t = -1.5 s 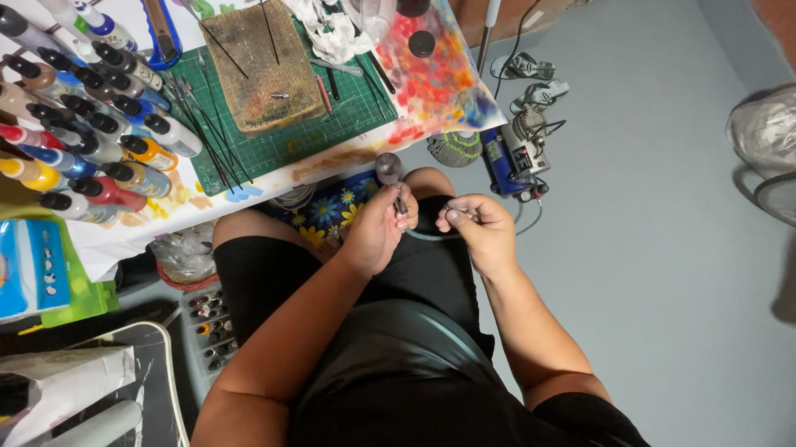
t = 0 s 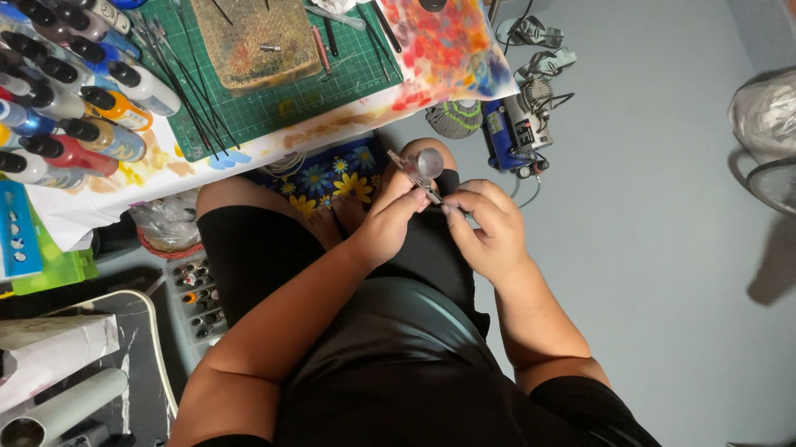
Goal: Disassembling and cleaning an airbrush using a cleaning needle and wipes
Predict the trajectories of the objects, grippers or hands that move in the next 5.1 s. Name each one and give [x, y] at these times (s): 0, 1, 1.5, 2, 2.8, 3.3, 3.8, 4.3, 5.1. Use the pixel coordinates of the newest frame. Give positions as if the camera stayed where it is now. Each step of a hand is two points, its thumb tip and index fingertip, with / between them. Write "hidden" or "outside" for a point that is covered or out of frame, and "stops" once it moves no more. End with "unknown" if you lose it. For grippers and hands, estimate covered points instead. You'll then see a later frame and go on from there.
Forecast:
silver airbrush with paint cup: [420, 179] [401, 184] [405, 180] [406, 185] [392, 215] [392, 210] [395, 208] [399, 193] [301, 175]
thin metal needle guide: [453, 207] [440, 213] [433, 208] [431, 210] [428, 235] [429, 236] [426, 234] [420, 214] [335, 190]
left hand: [420, 194]/[434, 182] [410, 197]/[423, 193] [410, 193]/[423, 187] [410, 188]/[423, 191] [406, 222]/[406, 208] [409, 214]/[408, 215] [408, 209]/[413, 222] [402, 200]/[412, 191] [311, 180]/[318, 184]
right hand: [448, 200]/[445, 197] [429, 203]/[431, 206] [429, 207]/[435, 204] [427, 212]/[435, 210] [424, 238]/[435, 240] [419, 232]/[429, 235] [418, 230]/[426, 229] [419, 222]/[423, 215] [408, 31]/[409, 21]

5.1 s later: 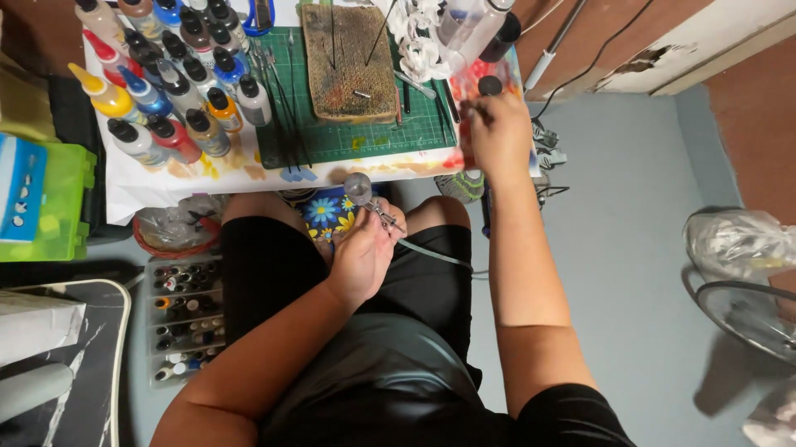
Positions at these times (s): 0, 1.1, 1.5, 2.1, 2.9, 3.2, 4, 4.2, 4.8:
silver airbrush with paint cup: [371, 206] [373, 201] [375, 206] [384, 210] [387, 214] [381, 213] [340, 202] [344, 203] [365, 206]
small silver threaded sleeve: [362, 94] [362, 94] [362, 94] [362, 94] [362, 94] [362, 94] [407, 188] [416, 207] [419, 224]
thin metal needle guide: [397, 226] [417, 220] [418, 224] [424, 225] hidden hidden hidden hidden hidden
left hand: [378, 212]/[383, 218] [385, 208]/[388, 217] [387, 212]/[391, 218] [392, 218]/[401, 218] [395, 218]/[406, 218] [392, 217]/[400, 215] [353, 210]/[361, 213] [354, 209]/[366, 211] [378, 212]/[382, 211]
right hand: [471, 113]/[474, 106] [419, 227]/[432, 212] [424, 230]/[435, 213] [425, 229]/[431, 211] [412, 231]/[417, 215] [406, 224]/[411, 221] [397, 134]/[397, 128] [412, 214]/[412, 204] [408, 229]/[415, 218]

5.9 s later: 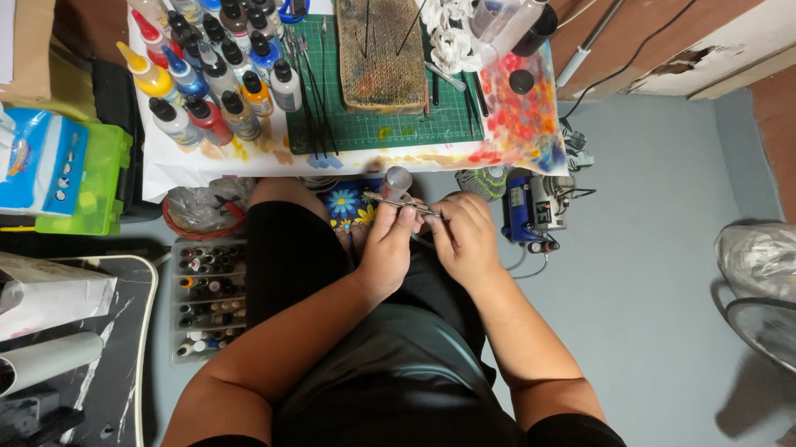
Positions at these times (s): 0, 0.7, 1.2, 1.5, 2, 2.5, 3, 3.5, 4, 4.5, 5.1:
silver airbrush with paint cup: [397, 200] [402, 203] [401, 206] [404, 209] [408, 212] [410, 213] [411, 213] [413, 214] stops
small silver threaded sleeve: [430, 212] [429, 217] [426, 222] [430, 225] [435, 228] [436, 227] stops
left hand: [413, 208]/[424, 209] [416, 210]/[424, 217] [414, 217]/[423, 224] [416, 221]/[427, 219] [418, 223]/[432, 219] [420, 224]/[431, 225] stops
right hand: [425, 212]/[432, 206] [428, 215]/[431, 218] [433, 221]/[435, 235] [430, 228]/[438, 222] [432, 229]/[440, 228] [436, 231]/[439, 223] [438, 233]/[442, 222] [440, 235]/[442, 225] stops

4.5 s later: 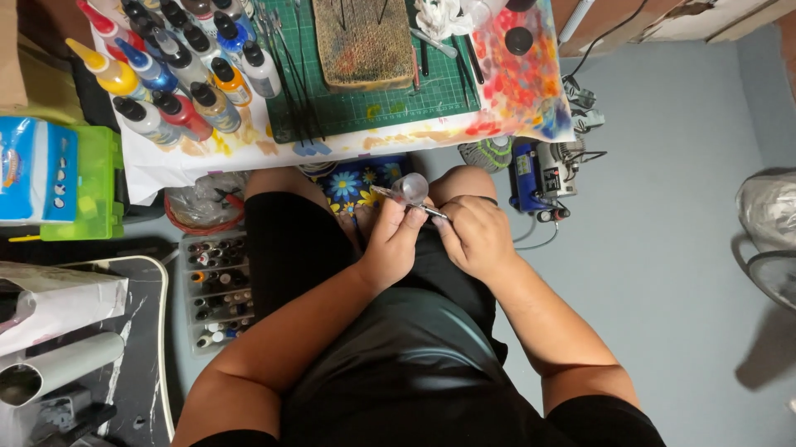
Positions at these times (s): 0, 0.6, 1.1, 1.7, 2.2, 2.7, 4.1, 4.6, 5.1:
right hand: [436, 217]/[437, 212] [440, 215]/[438, 209] [439, 217]/[440, 211] [444, 218]/[440, 216] [444, 220]/[440, 216] [445, 221]/[441, 217] [445, 223]/[442, 218] [445, 224]/[444, 224] [451, 227]/[452, 216]

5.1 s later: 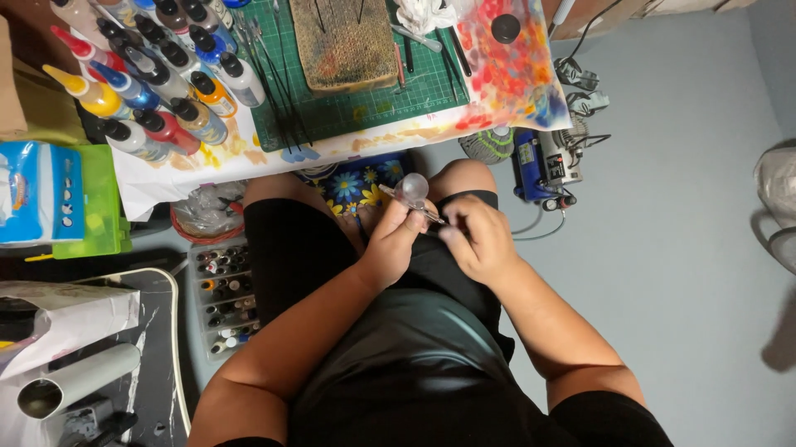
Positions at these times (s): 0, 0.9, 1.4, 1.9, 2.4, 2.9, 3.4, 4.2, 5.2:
silver airbrush with paint cup: [412, 201] [430, 203] [429, 204] [430, 205] [428, 205] [430, 205] [423, 201] [429, 205] [448, 203]
left hand: [419, 212]/[432, 194] [428, 212]/[446, 203] [427, 212]/[449, 196] [428, 212]/[448, 196] [429, 214]/[446, 197] [428, 214]/[445, 196] [426, 210]/[438, 216] [431, 214]/[438, 226] [450, 212]/[462, 212]
right hand: [444, 223]/[444, 212] [431, 229]/[429, 206] [430, 229]/[434, 203] [429, 229]/[433, 207] [428, 230]/[431, 213] [427, 229]/[428, 209] [455, 223]/[458, 215] [454, 224]/[453, 219] [451, 219]/[455, 192]

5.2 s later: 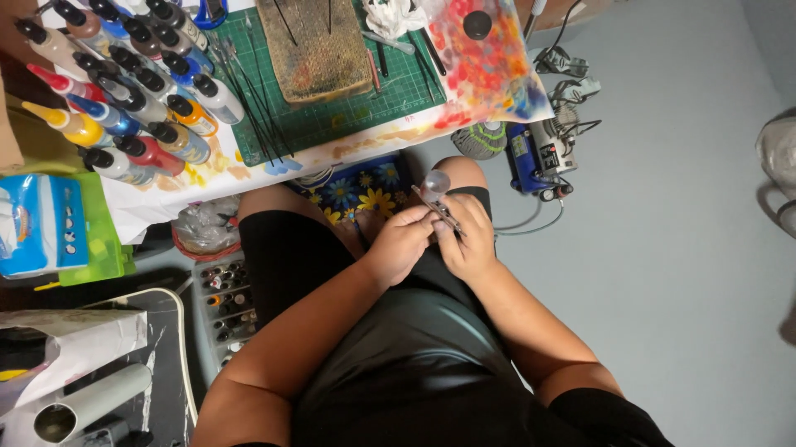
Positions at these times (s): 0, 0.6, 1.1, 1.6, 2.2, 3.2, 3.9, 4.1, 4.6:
silver airbrush with paint cup: [435, 204] [548, 100] [540, 82] [542, 84] [540, 92] [474, 182] [444, 191] [440, 194] [399, 201]
left hand: [438, 213]/[450, 211] [379, 234]/[379, 228] [373, 226]/[378, 221] [372, 227]/[378, 221] [373, 227]/[380, 224] [460, 187]/[468, 177] [437, 187]/[444, 177] [436, 189]/[442, 179] [389, 191]/[406, 183]
right hand: [437, 219]/[440, 193] [552, 115]/[563, 95] [546, 89]/[553, 71] [548, 92]/[558, 75] [545, 101]/[561, 84] [478, 194]/[505, 167] [470, 209]/[466, 204] [469, 212]/[464, 206] [482, 172]/[470, 183]

